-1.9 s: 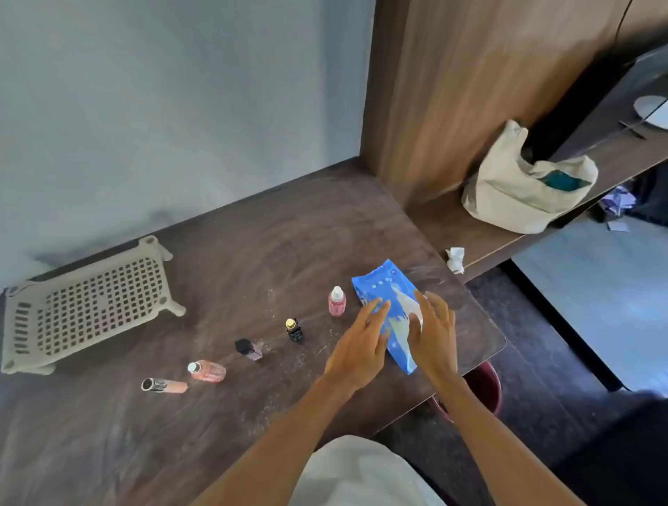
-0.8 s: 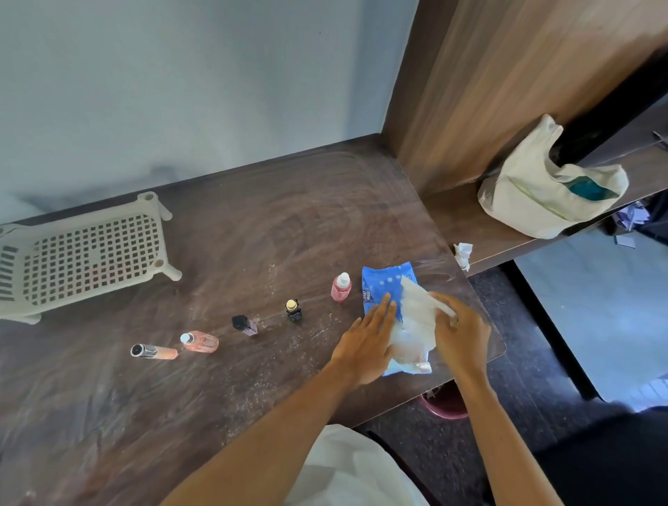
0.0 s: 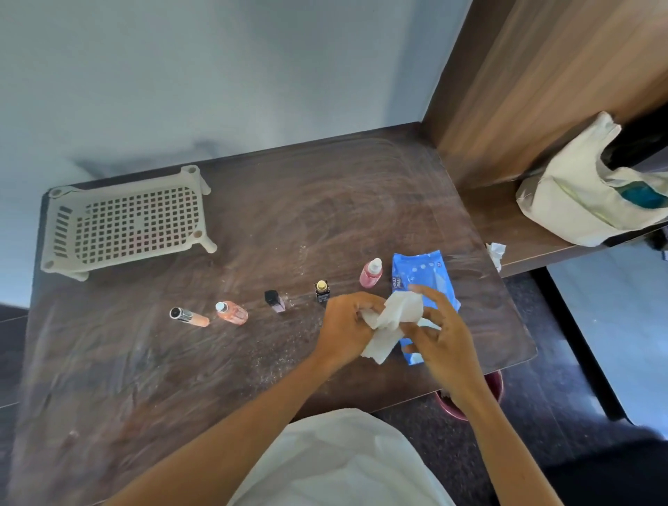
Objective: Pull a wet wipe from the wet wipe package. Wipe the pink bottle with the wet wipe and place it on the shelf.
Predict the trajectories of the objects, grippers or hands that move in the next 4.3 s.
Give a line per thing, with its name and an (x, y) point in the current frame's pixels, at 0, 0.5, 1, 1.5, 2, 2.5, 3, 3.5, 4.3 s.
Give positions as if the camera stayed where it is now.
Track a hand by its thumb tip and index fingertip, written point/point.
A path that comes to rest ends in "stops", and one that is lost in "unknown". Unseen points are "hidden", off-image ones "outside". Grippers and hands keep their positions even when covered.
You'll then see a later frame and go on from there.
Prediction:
white wet wipe: (392, 321) (376, 319) (380, 320) (374, 342) (343, 402) (307, 369) (276, 375) (273, 372) (305, 355)
pink bottle with white cap: (371, 273) (371, 273) (367, 281) (364, 289) (307, 388) (288, 376) (276, 383) (279, 383) (287, 378)
left hand: (375, 317)/(388, 310) (371, 312)/(369, 305) (378, 259)/(375, 236) (374, 275)/(361, 271) (283, 391)/(284, 395) (267, 386)/(263, 373) stops
right hand: (403, 319)/(411, 289) (389, 314)/(379, 310) (388, 314)/(395, 305) (384, 337)/(386, 332) (333, 407)/(349, 386) (307, 374)/(311, 355) (283, 378)/(285, 363) (278, 374)/(280, 359) (308, 358)/(312, 345)

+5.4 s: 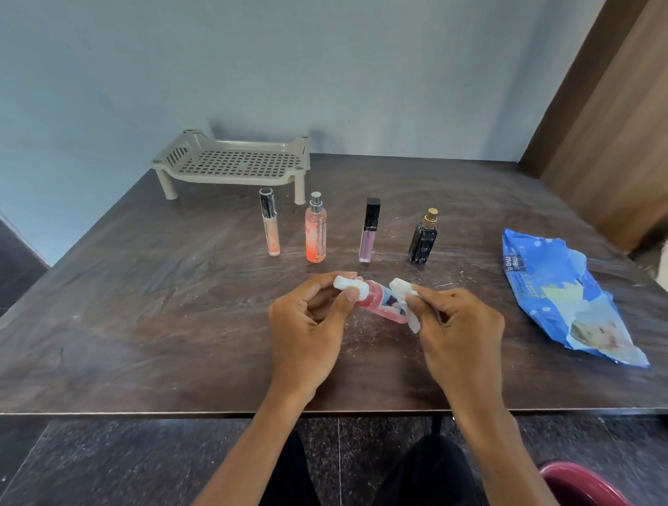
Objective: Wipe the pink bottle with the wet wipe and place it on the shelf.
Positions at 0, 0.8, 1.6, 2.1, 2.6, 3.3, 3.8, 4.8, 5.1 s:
white wet wipe: (405, 298) (402, 304) (393, 287) (398, 291) (396, 290) (385, 277) (389, 282) (371, 279) (395, 289)
left hand: (358, 288)/(354, 273) (359, 285)/(356, 273) (349, 288)/(350, 274) (349, 287)/(353, 272) (345, 282)/(355, 271) (350, 291)/(346, 276) (347, 289)/(345, 277) (344, 287)/(344, 272) (345, 287)/(337, 263)
right hand: (410, 295)/(414, 277) (403, 289)/(390, 272) (393, 297)/(398, 268) (401, 298)/(405, 271) (400, 295)/(403, 270) (378, 291)/(376, 270) (381, 301)/(371, 278) (373, 276)/(371, 264) (400, 290)/(401, 271)

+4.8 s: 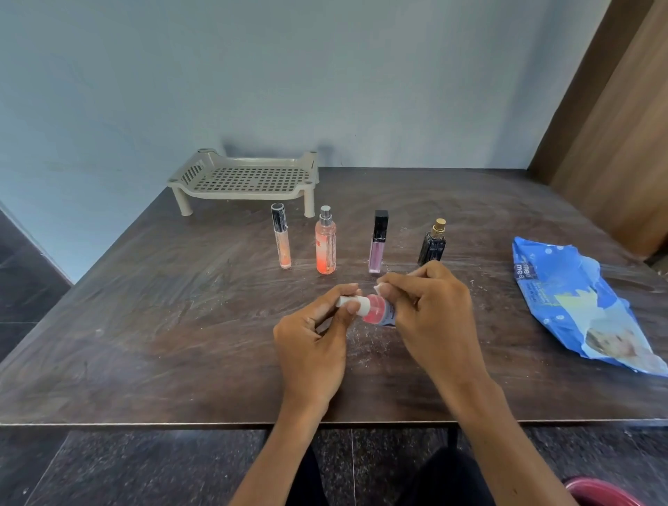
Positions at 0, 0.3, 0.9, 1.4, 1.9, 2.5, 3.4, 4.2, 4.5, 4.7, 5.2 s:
white wet wipe: (381, 290) (405, 299) (414, 298) (402, 302) (395, 297) (373, 294) (399, 297) (406, 300) (417, 309) (411, 312) (381, 300)
pink bottle with white cap: (376, 310) (382, 312) (391, 315) (387, 317) (384, 313) (379, 317) (388, 313) (389, 314) (390, 314) (387, 319) (380, 321)
left hand: (355, 298)/(355, 284) (356, 298)/(347, 275) (381, 312)/(377, 297) (379, 309)/(376, 294) (377, 308)/(374, 293) (377, 309)/(374, 294) (381, 309)/(380, 294) (378, 309)/(381, 295) (372, 303)/(378, 290) (374, 302)/(372, 300) (377, 305)/(366, 300)
right hand: (383, 287)/(381, 275) (410, 300)/(411, 282) (413, 302)/(417, 277) (412, 308)/(404, 289) (402, 301)/(399, 286) (383, 301)/(380, 281) (410, 302)/(403, 287) (413, 306)/(409, 290) (427, 324)/(416, 297) (423, 321)/(414, 299) (388, 304)/(385, 287)

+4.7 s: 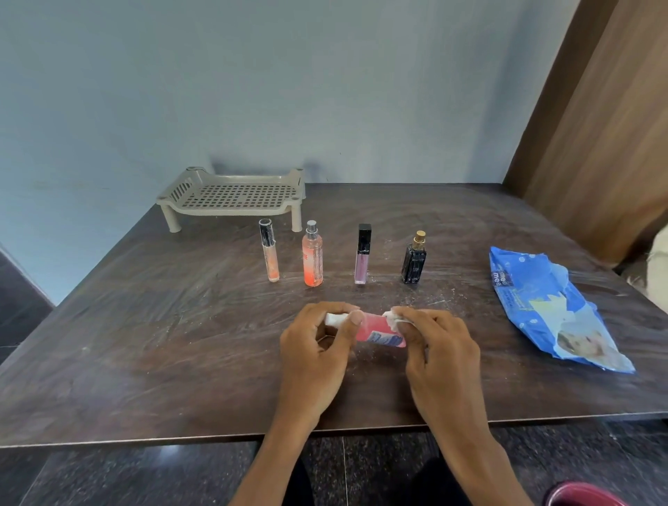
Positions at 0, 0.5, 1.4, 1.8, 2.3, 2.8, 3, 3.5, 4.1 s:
white wet wipe: (395, 320) (366, 310) (405, 317) (397, 317) (394, 319) (392, 317) (391, 317) (401, 320) (391, 315)
right hand: (406, 329)/(397, 308) (372, 313)/(368, 297) (412, 325)/(410, 309) (404, 327)/(404, 307) (403, 327)/(401, 308) (401, 327)/(399, 308) (400, 324)/(399, 304) (408, 329)/(407, 310) (399, 327)/(399, 303)

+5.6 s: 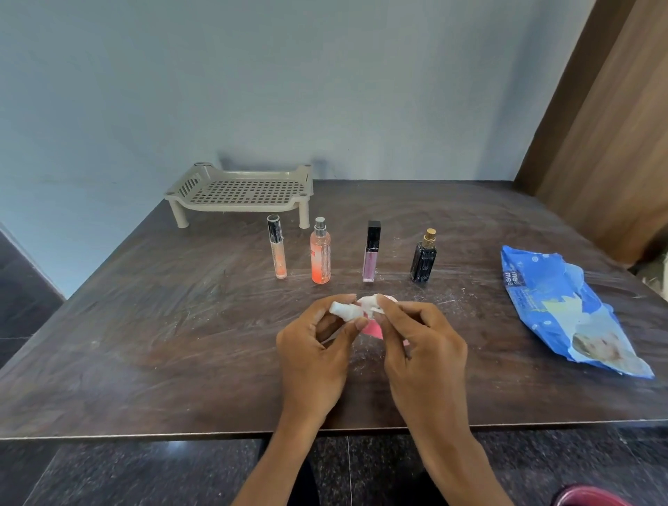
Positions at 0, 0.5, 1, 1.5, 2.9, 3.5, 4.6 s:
white wet wipe: (371, 305) (366, 299) (393, 311) (372, 306) (362, 297) (396, 313) (391, 312)
right hand: (382, 319)/(381, 290) (375, 301)/(372, 284) (400, 317)/(400, 297) (381, 312)/(380, 292) (373, 297)/(367, 290) (402, 319)/(404, 300) (401, 318)/(400, 301)

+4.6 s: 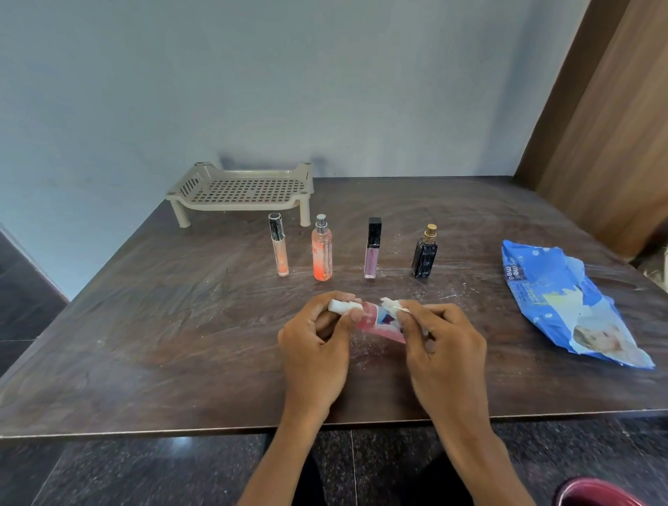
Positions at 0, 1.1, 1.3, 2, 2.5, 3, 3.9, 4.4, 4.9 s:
white wet wipe: (394, 307) (392, 310) (378, 305) (369, 300) (368, 298) (388, 302) (374, 298) (408, 316) (366, 306)
right hand: (403, 313)/(402, 296) (398, 320)/(400, 298) (381, 312)/(383, 290) (374, 312)/(376, 289) (377, 306)/(376, 286) (393, 307)/(395, 288) (382, 301)/(379, 288) (413, 327)/(411, 307) (372, 323)/(374, 297)

